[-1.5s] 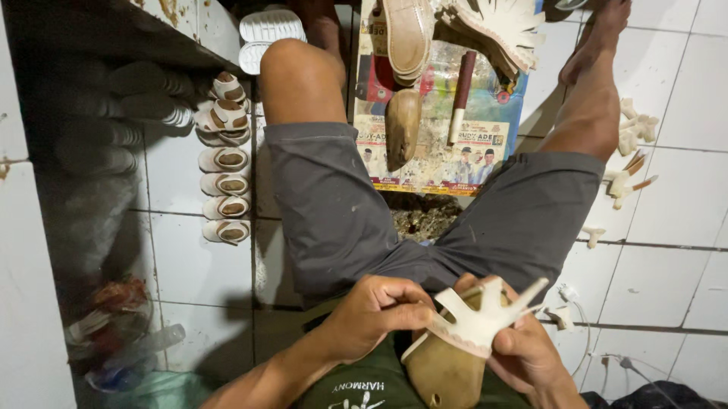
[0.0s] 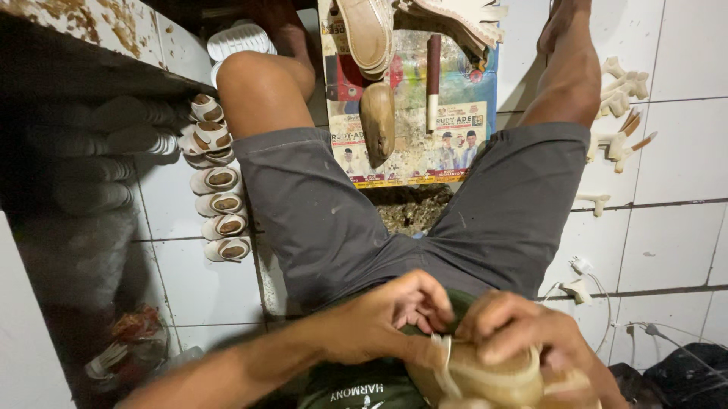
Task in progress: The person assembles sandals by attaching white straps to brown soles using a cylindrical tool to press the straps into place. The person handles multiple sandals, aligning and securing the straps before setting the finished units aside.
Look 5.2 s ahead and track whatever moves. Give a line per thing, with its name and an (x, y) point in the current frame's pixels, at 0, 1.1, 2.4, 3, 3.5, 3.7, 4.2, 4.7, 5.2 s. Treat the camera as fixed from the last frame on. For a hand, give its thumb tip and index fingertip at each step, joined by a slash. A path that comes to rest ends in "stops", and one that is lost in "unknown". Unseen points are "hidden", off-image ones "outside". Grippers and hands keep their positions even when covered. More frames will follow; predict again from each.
wooden shoe last with brown sole: (491, 375) (409, 348) (411, 354) (417, 358) (427, 378) (423, 366) (390, 353) (391, 358) (400, 368)
white slotted sandal toe upper: (500, 398) (411, 321) (415, 336) (422, 339) (433, 383) (427, 377) (382, 337) (382, 344) (393, 375)
left hand: (443, 356)/(453, 320) (412, 332)/(401, 293) (411, 356)/(398, 312) (416, 361)/(405, 315) (401, 389)/(409, 354) (421, 390)/(409, 341) (366, 347)/(362, 303) (364, 362)/(365, 312) (387, 392)/(386, 331)
right hand: (559, 373)/(497, 360) (435, 313)/(416, 266) (431, 299)/(425, 266) (446, 306)/(425, 293) (471, 386)/(449, 359) (462, 371)/(435, 339) (414, 318)/(403, 299) (407, 315)/(406, 319) (434, 361)/(310, 297)

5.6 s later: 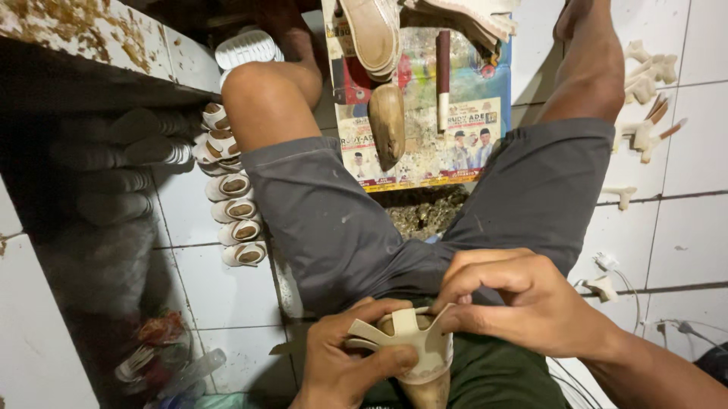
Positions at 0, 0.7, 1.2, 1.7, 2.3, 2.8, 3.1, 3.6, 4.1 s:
wooden shoe last with brown sole: (417, 361) (423, 373) (432, 368) (456, 352) (469, 370) (458, 363) (450, 371) (458, 362) (438, 354)
white slotted sandal toe upper: (413, 344) (423, 366) (431, 362) (457, 333) (485, 361) (460, 348) (454, 356) (466, 342) (441, 331)
left hand: (411, 357)/(406, 311) (418, 394)/(418, 333) (427, 383)/(416, 304) (447, 373)/(428, 332) (459, 338)/(516, 276) (432, 380)/(431, 342) (429, 338)/(425, 342) (458, 324)/(462, 297) (430, 337)/(434, 304)
right hand: (455, 322)/(445, 310) (442, 336)/(444, 337) (453, 340)/(406, 238) (482, 338)/(462, 296) (528, 376)/(494, 319) (483, 364)/(467, 248) (480, 377)/(468, 244) (485, 363)/(483, 232) (449, 342)/(440, 252)

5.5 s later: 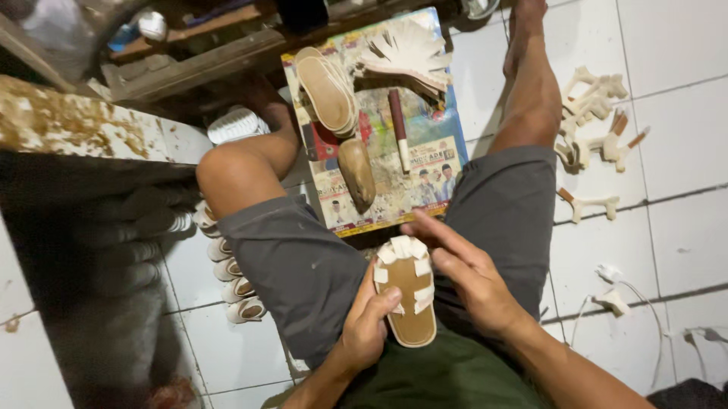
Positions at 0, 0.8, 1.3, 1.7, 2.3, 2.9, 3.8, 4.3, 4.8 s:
wooden shoe last with brown sole: (406, 293) (424, 305) (417, 253) (434, 220) (436, 195) (413, 172) (396, 177) hidden hidden
white slotted sandal toe upper: (403, 259) (421, 286) (403, 227) (423, 197) (431, 167) (417, 157) (405, 166) hidden hidden
white sandal heel strap: (613, 301) (613, 301) (613, 301) (613, 301) (613, 301) (613, 301) (613, 301) (613, 301) (647, 297)
left hand: (392, 290)/(401, 250) (422, 288)/(420, 280) (367, 217)/(389, 196) (462, 257)/(409, 178) (453, 196)/(423, 162) (428, 187)/(398, 146) (407, 200)/(394, 153) unknown
right hand: (438, 257)/(420, 222) (436, 289)/(420, 268) (434, 278)/(432, 264) (448, 258)/(471, 218) (449, 261)/(478, 215) (502, 208)/(531, 184) (498, 206)/(501, 204) (631, 282)/(632, 279) (655, 285)/(660, 283)

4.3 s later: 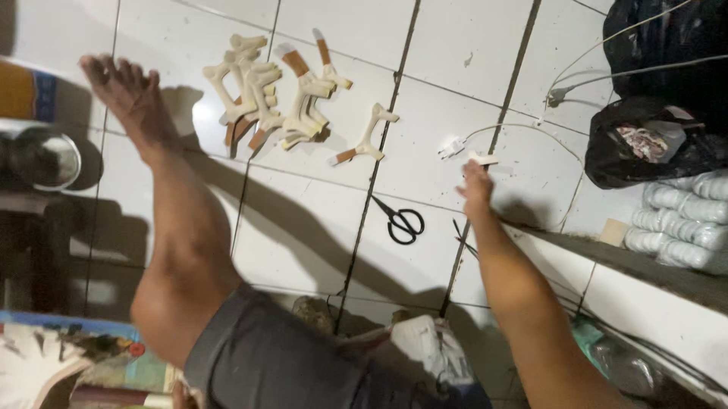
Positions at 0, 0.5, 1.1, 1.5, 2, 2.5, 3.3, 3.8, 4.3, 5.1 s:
wooden shoe last with brown sole: hidden hidden outside (204, 405) (213, 391) outside outside outside outside outside
white slotted sandal toe upper: hidden hidden outside (188, 408) (173, 408) outside outside outside outside outside
white sandal heel strap: (482, 160) (481, 154) (261, 397) (268, 356) (267, 376) outside outside outside outside outside
right hand: (462, 154)/(463, 142) (473, 145)/(476, 135) (314, 405)/(295, 382) (293, 389)/(276, 377) (290, 400)/(274, 391) outside outside outside outside outside

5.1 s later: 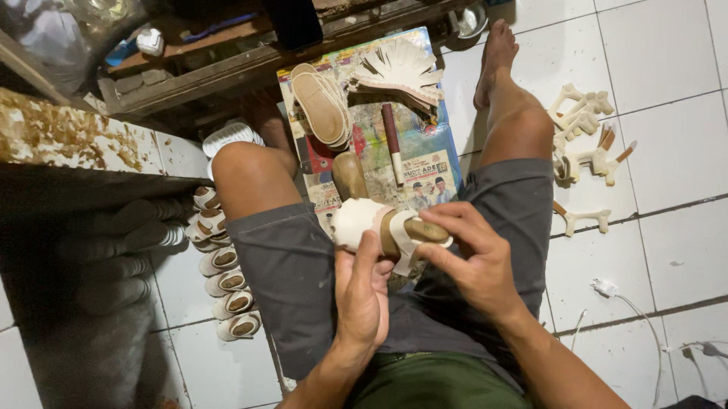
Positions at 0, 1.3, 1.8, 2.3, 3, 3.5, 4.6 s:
wooden shoe last with brown sole: (389, 229) (417, 168) (278, 228) (290, 227) (292, 228) (301, 229) (357, 217)
white slotted sandal toe upper: (361, 224) (421, 149) hidden hidden hidden (317, 221) (345, 177)
white sandal heel strap: (405, 236) (412, 203) (271, 219) (281, 216) (284, 218) (291, 239) (359, 241)
left hand: (369, 242)/(372, 219) (407, 222)/(390, 212) (286, 240)/(269, 230) (295, 235)/(289, 221) (293, 229)/(288, 219) (311, 256)/(292, 227) (317, 262)/(346, 243)
right hand: (423, 256)/(425, 218) (436, 213)/(435, 209) (295, 240)/(269, 205) (290, 222)/(299, 206) (289, 225)/(295, 208) (311, 245)/(295, 186) (350, 179)/(343, 178)

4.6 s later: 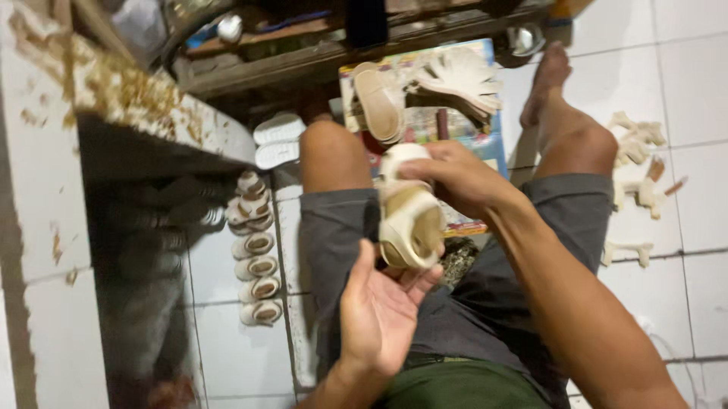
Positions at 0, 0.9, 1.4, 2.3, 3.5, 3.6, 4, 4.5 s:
wooden shoe last with brown sole: (409, 210) (410, 225) (392, 215) (374, 217) (412, 203) (406, 212) (412, 226) (387, 214)
white slotted sandal toe upper: (405, 168) (414, 181) (424, 206) hidden (412, 158) (406, 166) (417, 185) (420, 207)
white sandal heel strap: (406, 236) (410, 248) (368, 231) (365, 227) (413, 212) (408, 230) (411, 255) (369, 229)
left hand: (365, 249)/(394, 236) (380, 243)/(424, 238) (373, 252)/(353, 240) (367, 247)/(350, 234) (373, 235)/(420, 223) (376, 236)/(418, 227) (375, 244)/(405, 236) (372, 251)/(355, 237)
right hand: (404, 173)/(394, 174) (399, 194)/(420, 181) (427, 227)/(416, 168) (368, 203)/(359, 181) (388, 167)/(399, 175) (387, 175)/(404, 172) (396, 199)/(400, 176) (400, 219)/(389, 170)

